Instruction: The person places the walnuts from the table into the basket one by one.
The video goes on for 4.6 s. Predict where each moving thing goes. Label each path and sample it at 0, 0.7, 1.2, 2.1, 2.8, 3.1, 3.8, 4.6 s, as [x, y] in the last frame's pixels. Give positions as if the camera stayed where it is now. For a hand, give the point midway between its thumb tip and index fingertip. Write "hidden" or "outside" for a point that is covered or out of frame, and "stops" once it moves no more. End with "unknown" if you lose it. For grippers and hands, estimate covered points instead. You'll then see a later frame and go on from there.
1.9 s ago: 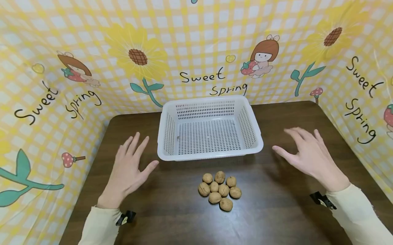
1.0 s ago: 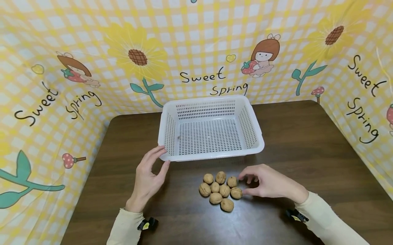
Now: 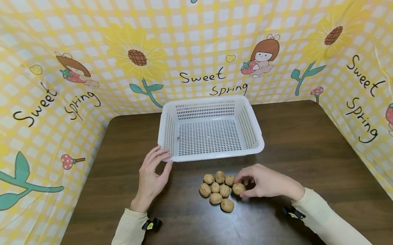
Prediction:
walnut: [239, 189] [232, 144] [221, 123] [214, 109] [213, 122] [214, 126] stops
right hand: [230, 189] [225, 144] [213, 123] [206, 110] [205, 121] [206, 126] [205, 117] [208, 164]

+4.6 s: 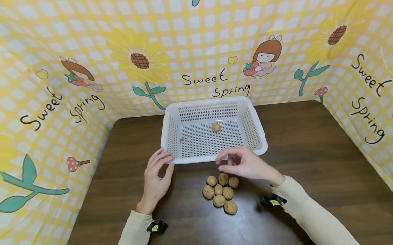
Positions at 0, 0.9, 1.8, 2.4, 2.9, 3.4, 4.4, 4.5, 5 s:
walnut: [223, 179] [223, 178] [223, 178] [222, 177] [222, 176] [218, 164] [217, 117] [215, 114] [211, 106]
right hand: [211, 166] [215, 177] [215, 177] [215, 176] [214, 175] [212, 163] [210, 116] [209, 113] [204, 105]

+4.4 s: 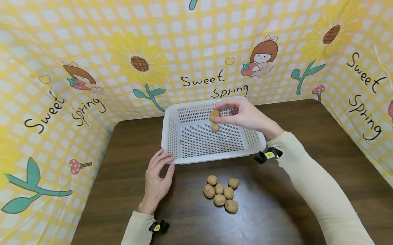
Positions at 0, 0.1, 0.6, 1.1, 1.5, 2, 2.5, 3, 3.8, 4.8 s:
walnut: [215, 116] [213, 114] [209, 106] [204, 111] [204, 119] [206, 122] [207, 125] stops
right hand: [208, 116] [207, 113] [203, 105] [198, 111] [197, 119] [199, 122] [200, 125] [201, 126] [198, 120] [197, 186]

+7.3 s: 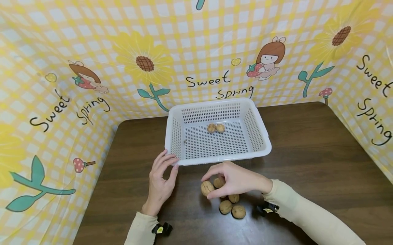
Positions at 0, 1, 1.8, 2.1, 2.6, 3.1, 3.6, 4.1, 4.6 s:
walnut: [208, 189] [208, 144] [215, 107] [221, 104] [227, 113] [228, 124] [227, 126] [223, 127] [222, 127]
right hand: [198, 188] [200, 144] [205, 105] [211, 103] [217, 113] [219, 124] [218, 125] [214, 127] [213, 126]

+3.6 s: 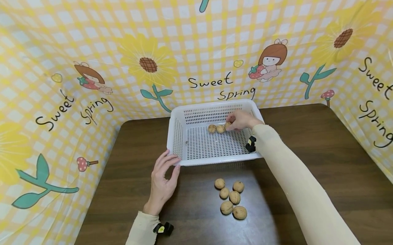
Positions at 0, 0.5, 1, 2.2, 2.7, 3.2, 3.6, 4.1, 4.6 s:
right hand: [220, 126] [216, 127] [215, 127] [213, 140] [216, 183] [217, 206] [218, 208] [218, 208] [217, 203]

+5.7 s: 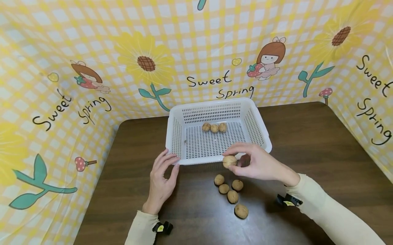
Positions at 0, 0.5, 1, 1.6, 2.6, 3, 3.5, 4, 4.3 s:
walnut: [230, 162] [229, 133] [225, 117] [222, 111] [222, 132] [222, 134] stops
right hand: [219, 162] [219, 133] [216, 117] [214, 112] [214, 131] [215, 134] [215, 132] [213, 129] [212, 137]

